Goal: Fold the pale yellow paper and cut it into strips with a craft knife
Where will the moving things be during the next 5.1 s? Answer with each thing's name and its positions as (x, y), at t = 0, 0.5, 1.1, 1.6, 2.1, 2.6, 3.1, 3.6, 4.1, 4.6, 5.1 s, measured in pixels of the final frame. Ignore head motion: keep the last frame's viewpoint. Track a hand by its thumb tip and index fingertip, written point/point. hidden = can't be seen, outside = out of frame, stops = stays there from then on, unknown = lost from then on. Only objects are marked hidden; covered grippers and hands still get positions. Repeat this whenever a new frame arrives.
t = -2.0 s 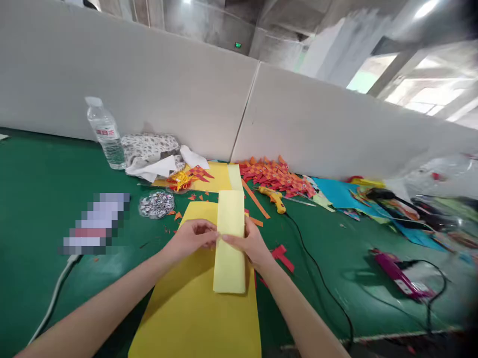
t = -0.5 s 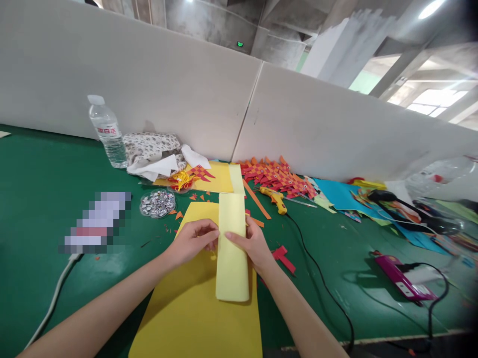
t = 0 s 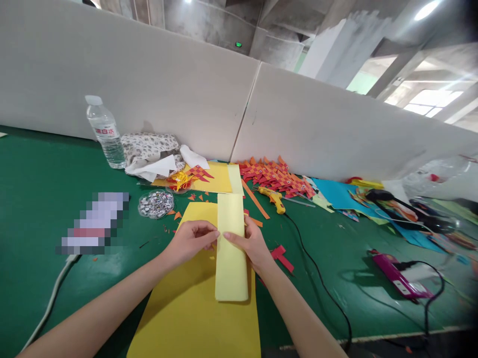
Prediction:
pale yellow paper: (232, 246) (234, 255) (234, 257) (234, 269) (235, 273) (233, 271) (233, 263) (237, 248) (234, 240) (237, 230) (234, 221)
left hand: (220, 233)/(219, 239) (224, 242)/(221, 247) (226, 241)/(223, 244) (219, 223)/(215, 225) (217, 222)/(213, 225) (216, 222)/(213, 225) (220, 227)/(215, 233) (228, 244)/(222, 247) (224, 236)/(221, 243) (224, 234)/(222, 239) (220, 231)/(219, 237)
right hand: (225, 233)/(231, 219) (230, 229)/(237, 215) (231, 230)/(238, 215) (228, 240)/(228, 218) (226, 246)/(224, 221) (223, 249)/(222, 222) (227, 238)/(230, 217) (239, 222)/(248, 209) (231, 230)/(237, 214) (230, 230)/(240, 215) (228, 231)/(238, 212)

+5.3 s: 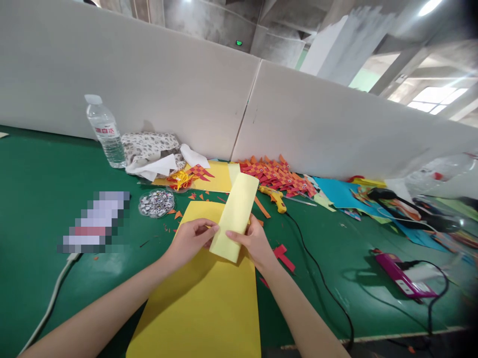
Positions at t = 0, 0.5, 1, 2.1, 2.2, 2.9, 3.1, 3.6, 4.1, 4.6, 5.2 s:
pale yellow paper: (236, 217) (247, 211) (248, 210) (239, 215) (239, 215) (222, 196) (223, 198) (236, 214) (229, 224) (219, 235) (226, 240)
left hand: (221, 228)/(219, 232) (225, 240)/(221, 227) (225, 242)/(222, 225) (224, 237)/(214, 244) (225, 238)/(218, 250) (216, 224)/(215, 235) (218, 225)/(216, 236) (230, 240)/(232, 249) (223, 230)/(226, 241) (218, 223)/(224, 229) (223, 232)/(226, 244)
right hand: (228, 231)/(237, 213) (236, 225)/(245, 209) (235, 224)/(245, 209) (226, 235)/(237, 214) (226, 235)/(236, 214) (224, 237)/(225, 224) (224, 237)/(224, 230) (235, 219)/(228, 221) (242, 217)/(235, 236) (231, 224)/(231, 243) (233, 222)/(226, 224)

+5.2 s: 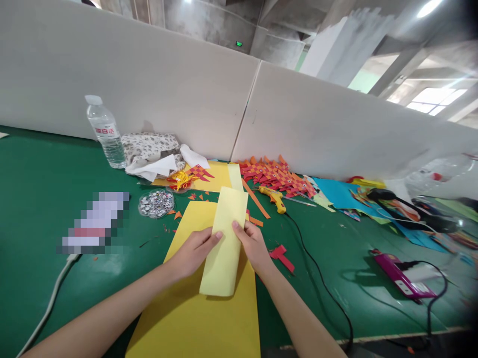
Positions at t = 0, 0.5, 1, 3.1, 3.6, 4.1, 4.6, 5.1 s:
left hand: (223, 232)/(225, 244) (224, 234)/(227, 243) (216, 224)/(220, 238) (209, 219)/(209, 228) (204, 214)/(208, 217) (216, 231)/(216, 217) (213, 225)/(213, 215) (213, 233)/(215, 216)
right hand: (233, 222)/(226, 224) (233, 221)/(227, 226) (235, 221)/(226, 218) (254, 211)/(232, 213) (238, 234)/(233, 220) (234, 223)/(232, 212) (235, 224)/(237, 212) (236, 225)/(237, 211)

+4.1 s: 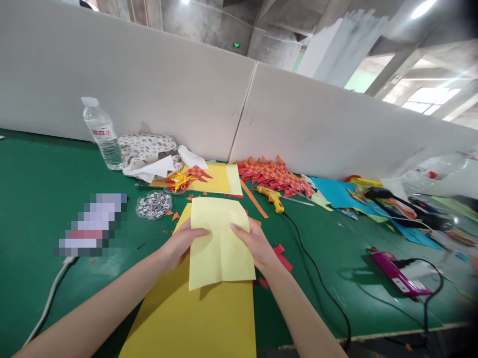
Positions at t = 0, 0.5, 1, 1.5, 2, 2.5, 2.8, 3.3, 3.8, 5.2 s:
left hand: (213, 232)/(213, 217) (211, 225)/(211, 215) (211, 233)/(213, 216) (210, 231)/(212, 214) (220, 231)/(221, 216) (219, 232)/(221, 222) (218, 232)/(221, 221) (213, 221)/(213, 213) (215, 225)/(214, 215) (216, 225)/(216, 216)
right hand: (232, 224)/(229, 212) (232, 224)/(235, 212) (233, 225)/(234, 211) (230, 227)/(233, 209) (226, 231)/(220, 213) (223, 235)/(224, 216) (222, 233)/(226, 213) (228, 226)/(235, 213) (227, 228)/(236, 213) (234, 221)/(237, 212)

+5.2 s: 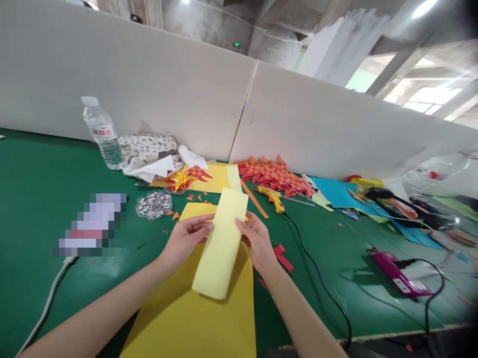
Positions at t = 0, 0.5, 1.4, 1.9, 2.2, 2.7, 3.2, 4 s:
pale yellow paper: (223, 243) (223, 261) (222, 260) (227, 262) (225, 240) (234, 234) (219, 206) (223, 202)
left hand: (216, 225)/(216, 216) (222, 236)/(223, 225) (223, 236)/(223, 227) (224, 237)/(220, 248) (215, 230)/(211, 238) (228, 246)/(221, 261) (218, 229)/(211, 247) (218, 228)/(208, 243)
right hand: (235, 221)/(238, 212) (255, 211)/(243, 223) (257, 211)/(252, 226) (259, 211)/(253, 220) (239, 217)/(242, 236) (243, 217)/(246, 234) (231, 222)/(235, 238) (237, 218)/(234, 229)

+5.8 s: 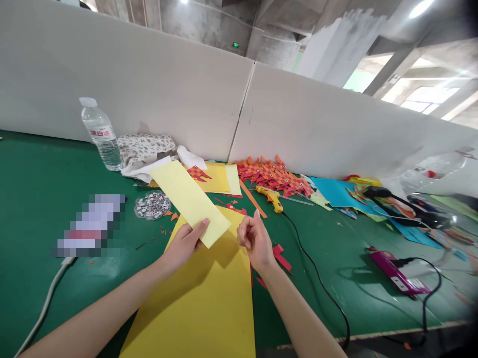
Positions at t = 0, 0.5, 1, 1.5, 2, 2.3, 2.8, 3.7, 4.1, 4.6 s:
pale yellow paper: (190, 203) (198, 207) (200, 209) (217, 223) (222, 231) (217, 237) (220, 242) (222, 276) (222, 279) (223, 283)
left hand: (209, 220)/(196, 242) (212, 224)/(201, 245) (215, 226)/(203, 245) (223, 242)/(222, 257) (227, 253)/(228, 262) (223, 234)/(225, 248) (223, 240)/(225, 258) (228, 251)/(226, 270) (229, 260)/(230, 271) (227, 248)/(228, 260)
right hand: (256, 211)/(245, 236) (255, 211)/(244, 236) (238, 221)/(249, 240) (233, 219)/(240, 234) (231, 222)/(238, 239) (227, 225)/(236, 243) (230, 223)/(241, 241) (236, 221)/(242, 241) (237, 221)/(246, 240) (232, 224)/(242, 243)

